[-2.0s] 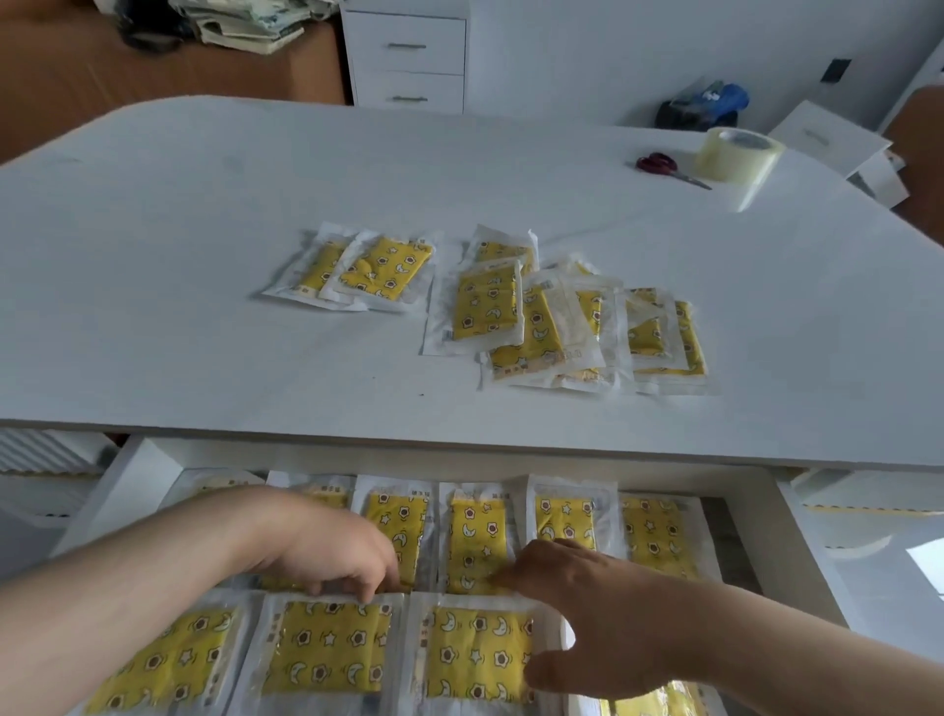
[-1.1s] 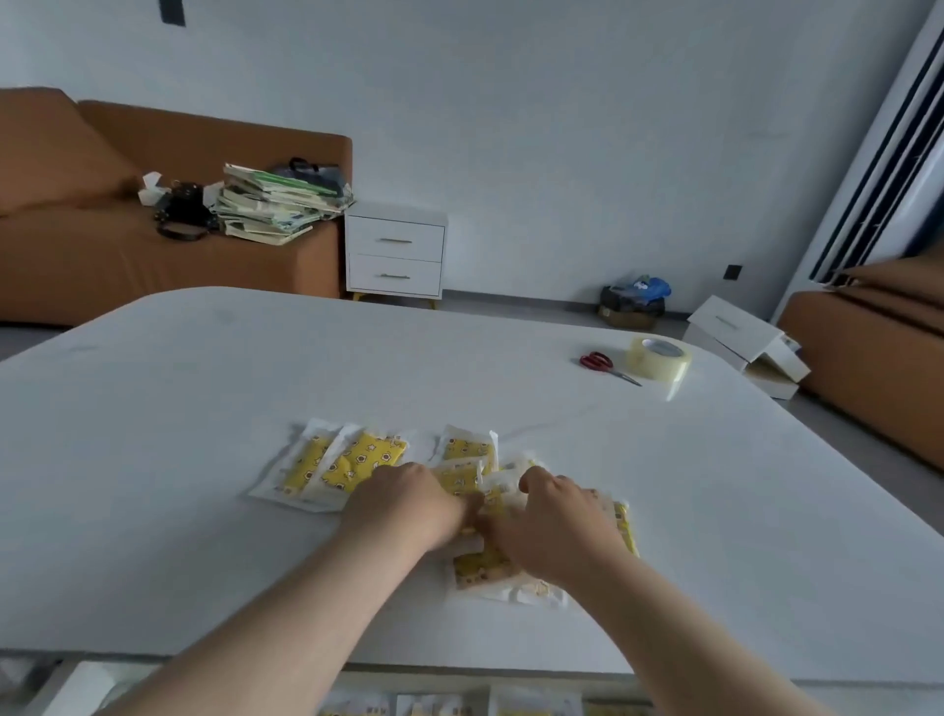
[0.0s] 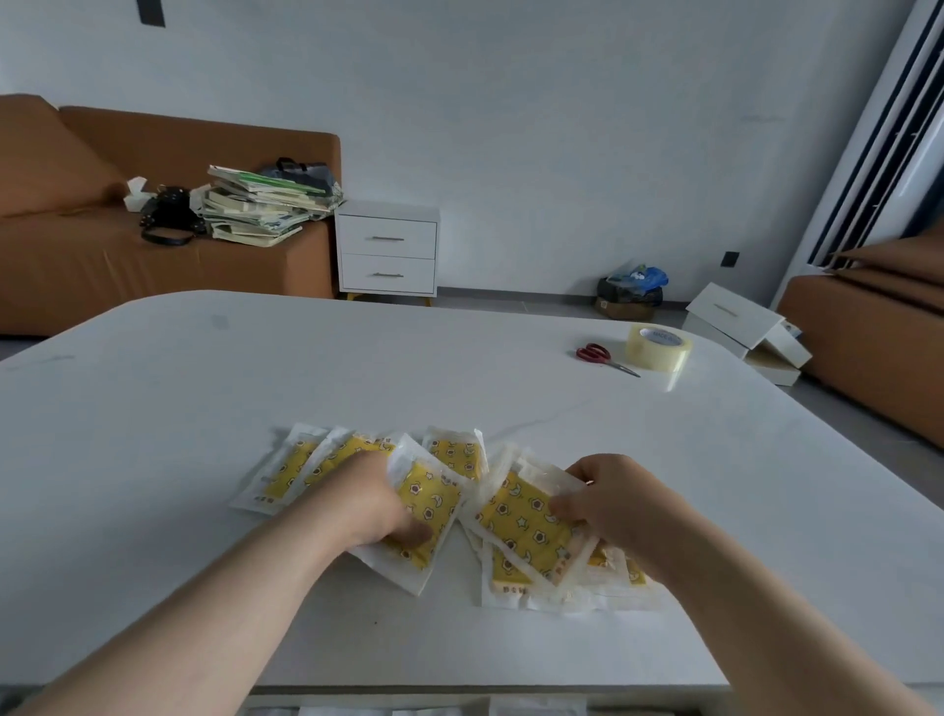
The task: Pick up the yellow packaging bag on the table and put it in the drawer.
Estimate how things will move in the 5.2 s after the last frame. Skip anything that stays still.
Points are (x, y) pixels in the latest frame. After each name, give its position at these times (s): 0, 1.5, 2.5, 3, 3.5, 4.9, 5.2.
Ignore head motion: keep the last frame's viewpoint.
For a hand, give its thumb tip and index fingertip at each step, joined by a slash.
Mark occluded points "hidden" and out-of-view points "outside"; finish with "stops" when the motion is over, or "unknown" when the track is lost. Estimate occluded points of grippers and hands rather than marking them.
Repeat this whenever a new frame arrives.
bunch of yellow packaging bags: (422, 509) (461, 457) (468, 446) (453, 445) (448, 441) outside outside
bunch of yellow packaging bags: (528, 523) (534, 527) (513, 542) (506, 562) (508, 548) outside outside
left hand: (448, 543)/(406, 501) (480, 463)/(423, 443) (491, 473)/(450, 430) (471, 468)/(447, 434) (454, 450)/(438, 428) outside outside
right hand: (555, 507)/(551, 500) (559, 527)/(570, 526) (493, 551)/(545, 514) (488, 577)/(522, 529) (530, 543)/(522, 529) outside outside

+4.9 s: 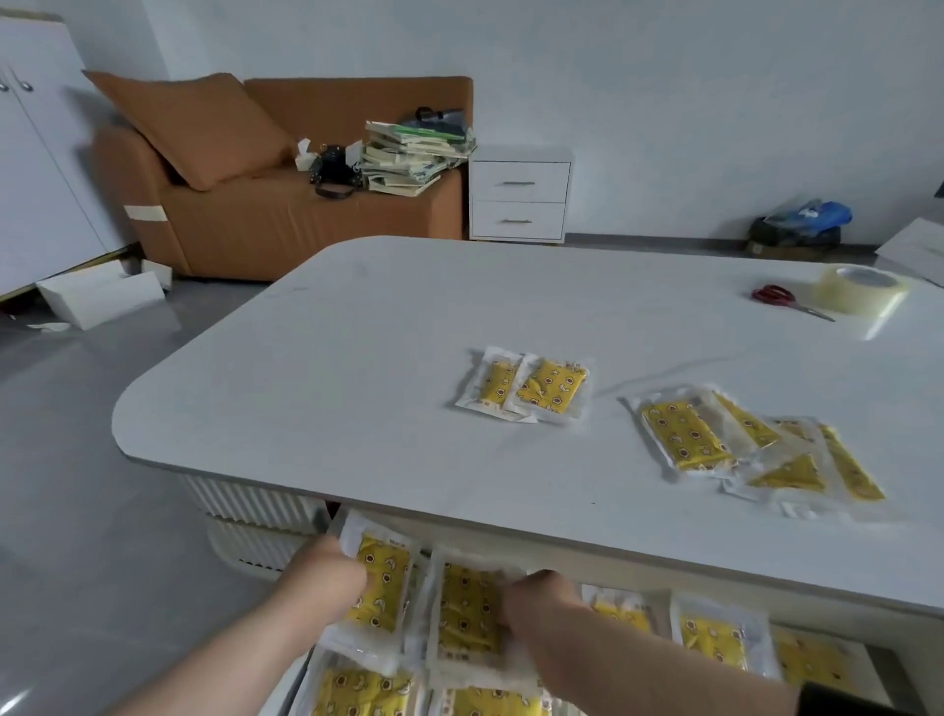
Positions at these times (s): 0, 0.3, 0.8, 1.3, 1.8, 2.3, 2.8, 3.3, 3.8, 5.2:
bunch of yellow packaging bags: (376, 588) (388, 585) (389, 588) (387, 599) (392, 594) (391, 594) (391, 595) (394, 605) stops
bunch of yellow packaging bags: (470, 611) (447, 610) (436, 615) (434, 619) (438, 612) (438, 612) (440, 610) (455, 610) stops
pair of yellow packaging bags: (704, 430) (704, 430) (704, 430) (704, 430) (704, 430) (704, 430) (704, 430) (704, 430) (704, 430) (738, 425)
left hand: (362, 576)/(346, 560) (358, 575)/(360, 540) (344, 581)/(358, 520) (373, 660)/(405, 573) (365, 635)/(407, 561) (388, 628)/(406, 554) (376, 624)/(405, 556) (393, 604)/(412, 555) (520, 451)/(530, 447) (513, 373)/(506, 359)
right hand: (518, 587)/(506, 584) (498, 578)/(495, 574) (492, 615)/(478, 596) (430, 687)/(437, 608) (432, 672)/(450, 597) (446, 644)/(435, 586) (442, 649)/(437, 585) (473, 622)/(453, 560) (668, 536)/(638, 526) (778, 398)/(781, 380)

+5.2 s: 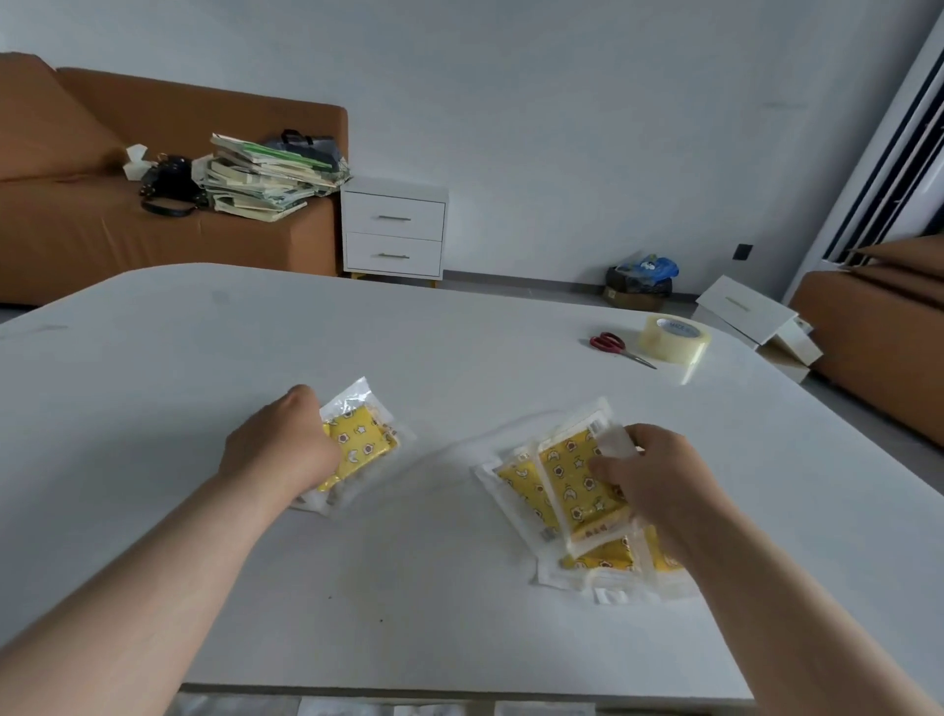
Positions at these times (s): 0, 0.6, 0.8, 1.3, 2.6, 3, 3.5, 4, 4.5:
pair of yellow packaging bags: (351, 444) (348, 453) (345, 451) (341, 440) outside outside outside outside outside
pair of yellow packaging bags: (572, 480) (572, 475) (574, 463) (539, 500) outside outside outside outside outside
left hand: (315, 441)/(308, 424) (338, 455)/(299, 446) (335, 456)/(312, 431) (325, 439)/(314, 406) outside outside outside outside outside/(278, 709)
right hand: (592, 462)/(595, 442) (599, 450)/(597, 428) (599, 442)/(593, 427) (536, 467)/(567, 472) outside outside outside outside outside

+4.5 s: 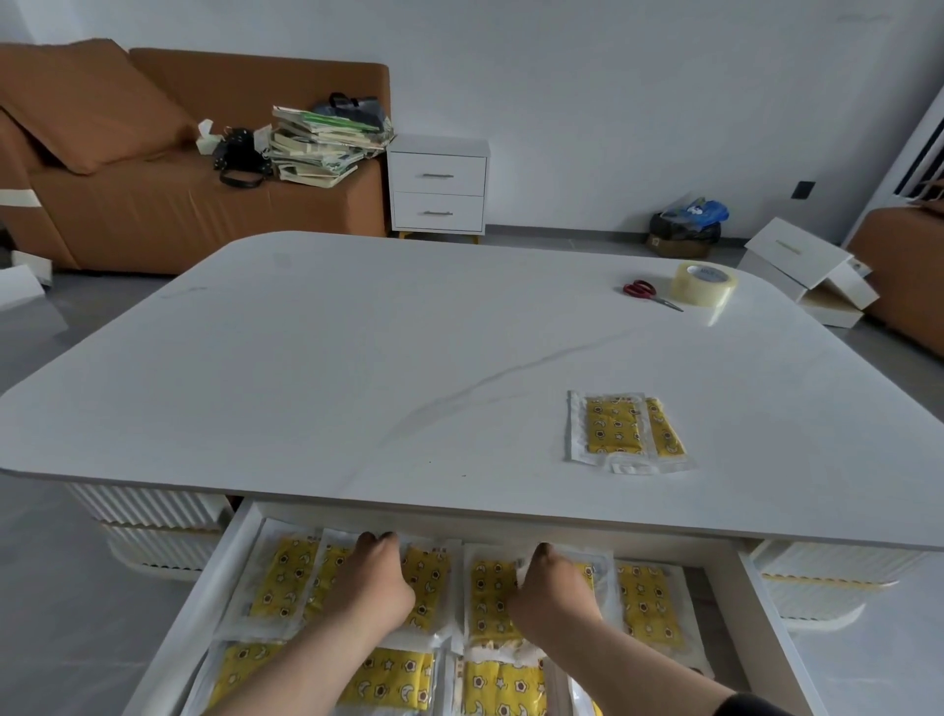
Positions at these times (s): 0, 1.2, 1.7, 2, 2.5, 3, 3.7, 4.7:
yellow packaging bag: (612, 425) (612, 425) (612, 425) (612, 425) (612, 425) (612, 425) (611, 419) (585, 423)
yellow packaging bag: (664, 428) (664, 428) (664, 428) (664, 428) (664, 428) (664, 428) (658, 427) (733, 447)
left hand: (395, 580)/(396, 537) (424, 630)/(444, 574) (417, 598)/(431, 548) (427, 597)/(445, 539) (430, 588)/(446, 536) (557, 491)/(568, 503) (627, 428)/(553, 402) (578, 428)/(561, 429)
right hand: (541, 599)/(534, 568) (479, 640)/(475, 593) (485, 611)/(485, 567) (490, 605)/(486, 550) (497, 601)/(486, 569) (663, 495)/(639, 480) (665, 434)/(676, 452) (744, 472)/(747, 456)

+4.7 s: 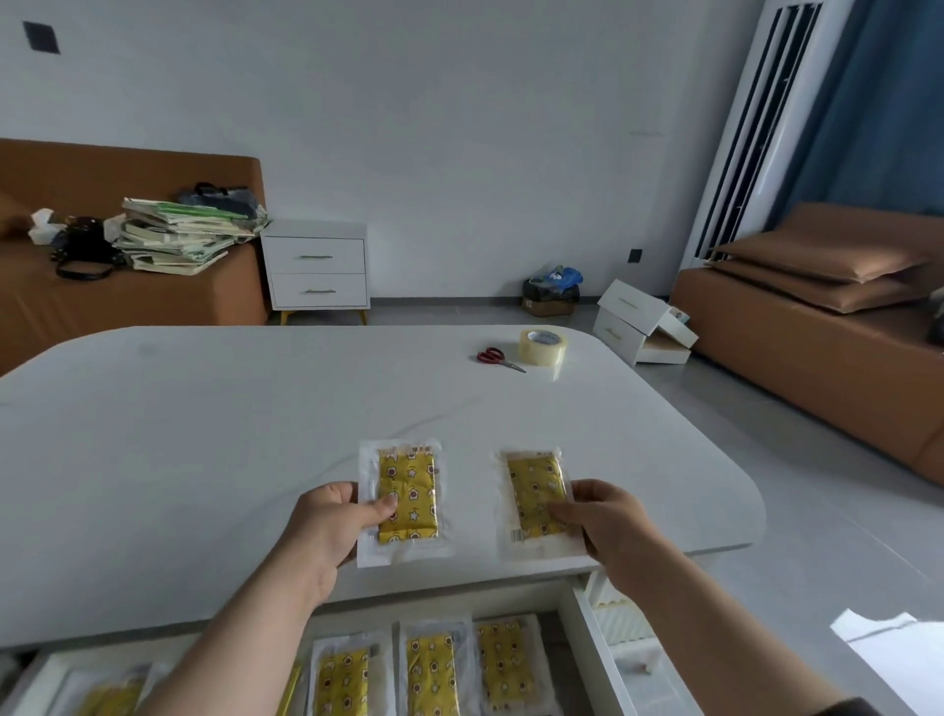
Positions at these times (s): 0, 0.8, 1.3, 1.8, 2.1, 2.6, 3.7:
yellow packaging bag: (407, 496) (419, 701) (436, 667) (440, 674) (442, 678) stops
yellow packaging bag: (537, 495) (536, 675) (512, 651) (513, 664) stops
left hand: (400, 502)/(389, 505) outside/(392, 703) (418, 683)/(407, 673) (415, 679)/(403, 673) (418, 656)/(401, 630) (446, 704)/(454, 647) (439, 699)/(452, 647)
right hand: (545, 516)/(549, 500) (565, 687)/(555, 675) (538, 649)/(531, 650) (548, 675)/(547, 657) (544, 653)/(526, 605) (524, 670)/(500, 622) (511, 676)/(493, 634)

